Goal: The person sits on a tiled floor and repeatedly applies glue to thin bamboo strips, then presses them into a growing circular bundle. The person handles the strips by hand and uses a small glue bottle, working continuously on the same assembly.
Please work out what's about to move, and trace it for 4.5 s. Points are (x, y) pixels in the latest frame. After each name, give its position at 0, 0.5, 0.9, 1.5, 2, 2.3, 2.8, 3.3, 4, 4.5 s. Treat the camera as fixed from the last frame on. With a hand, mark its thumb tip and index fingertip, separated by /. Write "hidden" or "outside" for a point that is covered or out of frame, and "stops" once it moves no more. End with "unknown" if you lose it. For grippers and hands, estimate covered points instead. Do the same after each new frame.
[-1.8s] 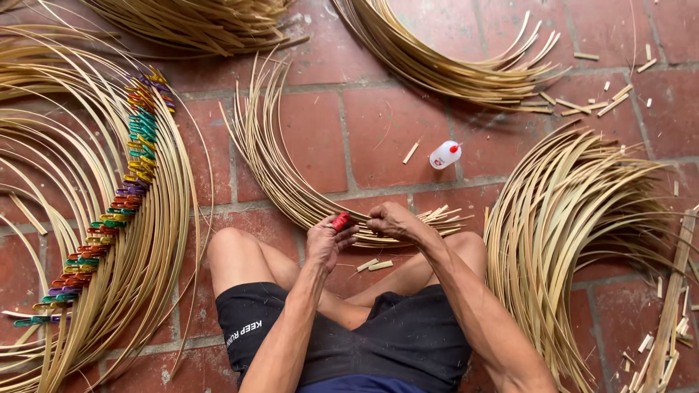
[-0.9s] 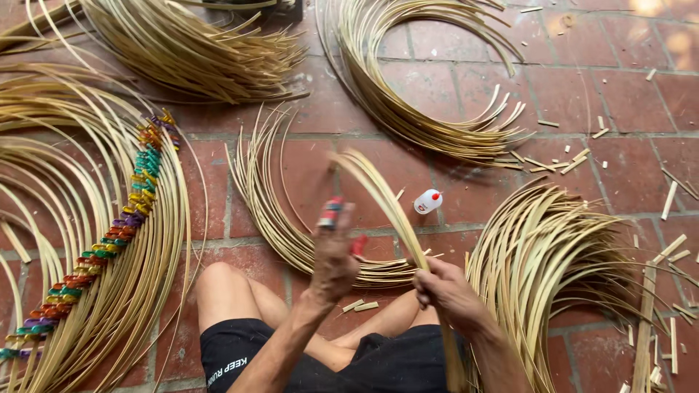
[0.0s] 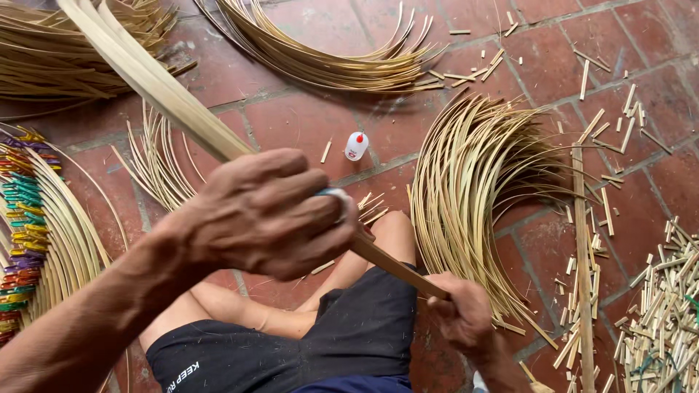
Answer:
small bunch of curved bamboo strips: (229, 150) (258, 305) (273, 319) (279, 332) (252, 314) (244, 316) (244, 349) (478, 208) hidden hidden
left hand: (332, 223)/(336, 209) (376, 331)/(373, 343) (392, 349)/(404, 355) (406, 345)/(417, 350) (395, 367)/(405, 374) (392, 369)/(399, 377) (385, 359)/(380, 342) (355, 264)/(355, 242) (311, 240)/(302, 239) (311, 229)/(312, 235)
right hand: (436, 305)/(432, 287) (411, 332)/(409, 312) (479, 307)/(475, 270) (456, 316)/(416, 327) (415, 307)/(406, 350) (392, 304)/(400, 348) (417, 341)/(417, 308) (500, 281)/(496, 273) (456, 305)/(457, 293) (347, 216)/(344, 213)

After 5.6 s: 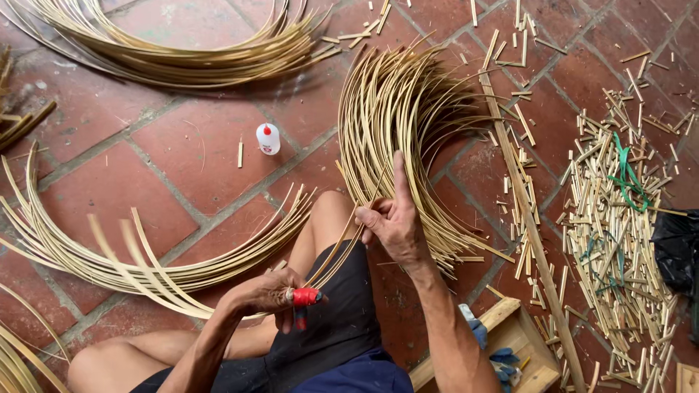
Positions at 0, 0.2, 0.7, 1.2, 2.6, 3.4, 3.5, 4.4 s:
small bunch of curved bamboo strips: (205, 312) (203, 322) (201, 333) (194, 337) (174, 347) (181, 356) (184, 357) (400, 137)
left hand: (307, 299)/(322, 302) (313, 309)/(297, 328) (319, 296)/(334, 299) (327, 289)/(338, 283) (318, 291)/(332, 285) (336, 314)/(345, 320) (337, 312)/(346, 318) (305, 244)/(315, 224)
right hand: (362, 210)/(400, 158) (366, 202)/(395, 149) (351, 223)/(348, 207) (341, 249)/(337, 219) (331, 247)/(303, 258) (320, 262)/(332, 292) (319, 261)/(331, 290) (443, 217)/(438, 206)

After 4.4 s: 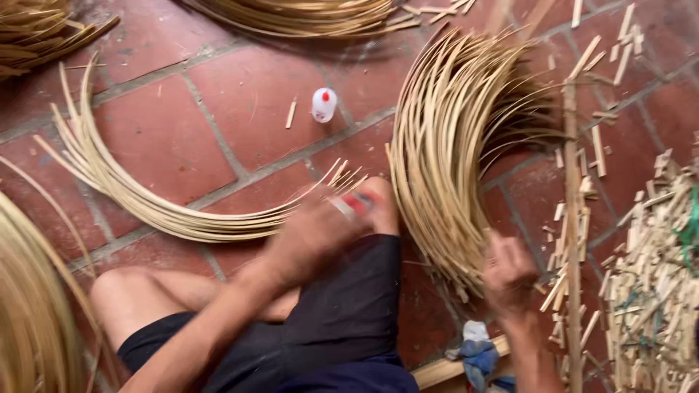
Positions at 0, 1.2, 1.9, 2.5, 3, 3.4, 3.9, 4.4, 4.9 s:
small bunch of curved bamboo strips: hidden (202, 243) (190, 312) (188, 324) (185, 334) (255, 189) (453, 158) hidden hidden
left hand: (353, 237)/(369, 220) (276, 228)/(293, 228) (340, 254)/(353, 255) (346, 293)/(358, 275) (344, 289)/(351, 266) (436, 292)/(450, 263) (264, 258)/(262, 253) (263, 254)/(264, 242) (286, 253)/(291, 242)
right hand: (493, 243)/(491, 230) (369, 193)/(385, 169) (375, 217)/(371, 198) (364, 235)/(358, 267) (363, 234)/(351, 257) (449, 270)/(457, 271) (493, 241)/(495, 242) (432, 252)/(432, 245) (337, 246)/(335, 232)

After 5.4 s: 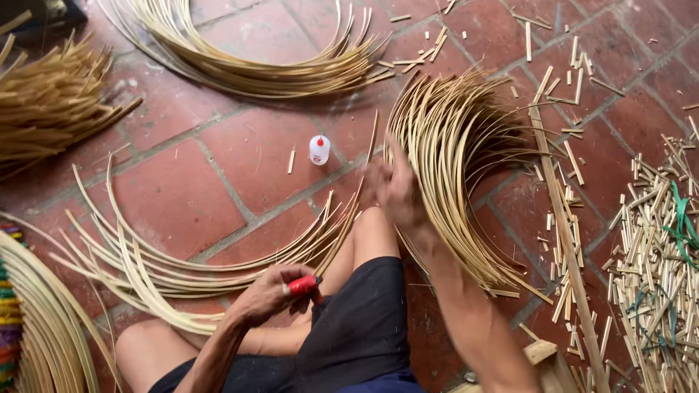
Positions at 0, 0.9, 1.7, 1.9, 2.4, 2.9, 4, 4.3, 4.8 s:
small bunch of curved bamboo strips: (208, 325) (281, 322) (281, 324) (275, 318) (269, 310) (270, 316) (447, 154) hidden hidden
left hand: (313, 282)/(316, 293) (413, 257)/(423, 249) (428, 283)/(436, 280) (427, 290)/(434, 294) (413, 306)/(419, 317) (401, 307)/(401, 284) (283, 261)/(282, 253) (282, 254)/(283, 255) (289, 246)/(295, 242)
right hand: (366, 167)/(391, 132) (458, 218)/(453, 179) (479, 253)/(446, 232) (455, 252)/(431, 272) (411, 247)/(416, 286) (408, 231)/(406, 261) (483, 239)/(491, 225) (419, 248)/(418, 242) (315, 223)/(313, 223)

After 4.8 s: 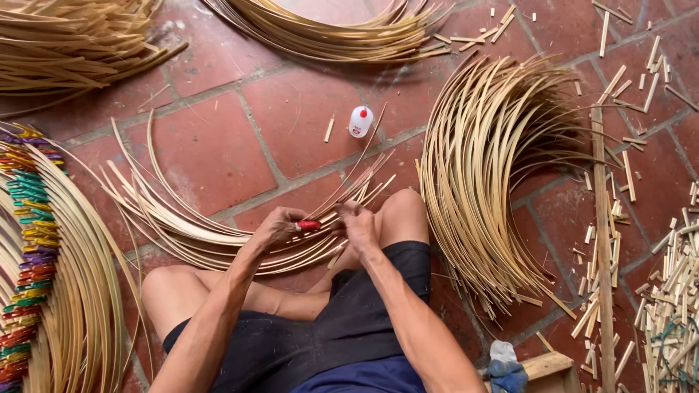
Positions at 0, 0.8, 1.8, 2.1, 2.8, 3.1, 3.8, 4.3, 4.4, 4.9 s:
small bunch of curved bamboo strips: (235, 239) (235, 272) (264, 310) (268, 305) (266, 312) (264, 306) (263, 318) (354, 151) (437, 164) hidden
left hand: (308, 225)/(314, 223) (324, 268)/(337, 256) (394, 289)/(409, 285) (403, 294)/(414, 273) (399, 307)/(406, 305) (386, 333)/(399, 304) (387, 320)/(391, 290) (451, 295)/(468, 272) (435, 259)/(458, 241) (293, 250)/(293, 242)
right hand: (338, 207)/(336, 206) (382, 205)/(401, 177) (422, 261)/(414, 243) (462, 256)/(427, 256) (446, 256)/(412, 286) (423, 260)/(407, 299) (424, 255)/(413, 243) (480, 289)/(481, 290) (492, 270)/(490, 273) (513, 265)/(533, 254)

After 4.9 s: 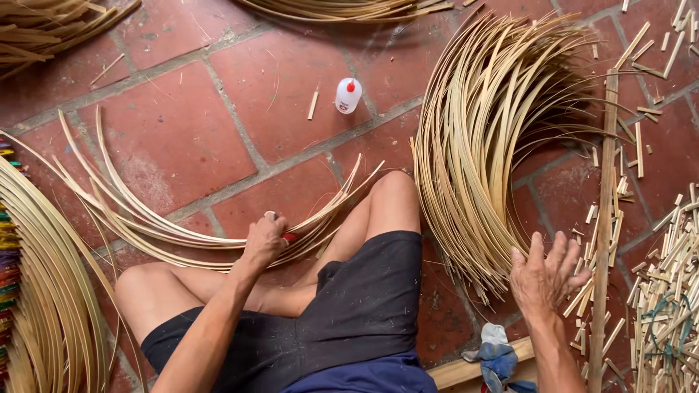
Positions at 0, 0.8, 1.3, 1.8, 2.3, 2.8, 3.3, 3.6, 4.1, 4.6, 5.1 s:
small bunch of curved bamboo strips: (224, 243) (233, 242) (233, 282) (249, 297) (257, 286) (261, 279) (271, 312) (258, 322) (255, 320) (250, 329) (243, 309)
left hand: (286, 235)/(287, 227) (311, 221)/(316, 214) (340, 245)/(346, 243) (368, 250)/(371, 256) (356, 273)/(358, 272) (352, 260)/(360, 260) (354, 253)/(373, 247) (415, 279)/(426, 283) (407, 283)/(419, 281) (406, 306)/(414, 313) (405, 324)/(409, 340)
right hand: (513, 250)/(534, 238) (361, 205)/(363, 195) (405, 193)/(439, 162) (429, 189)/(421, 167) (441, 195)/(457, 159) (433, 203)/(453, 170) (446, 224)/(470, 185) (445, 239)/(445, 211) (442, 249)/(451, 210) (435, 260)/(412, 288) (392, 267)/(399, 305)

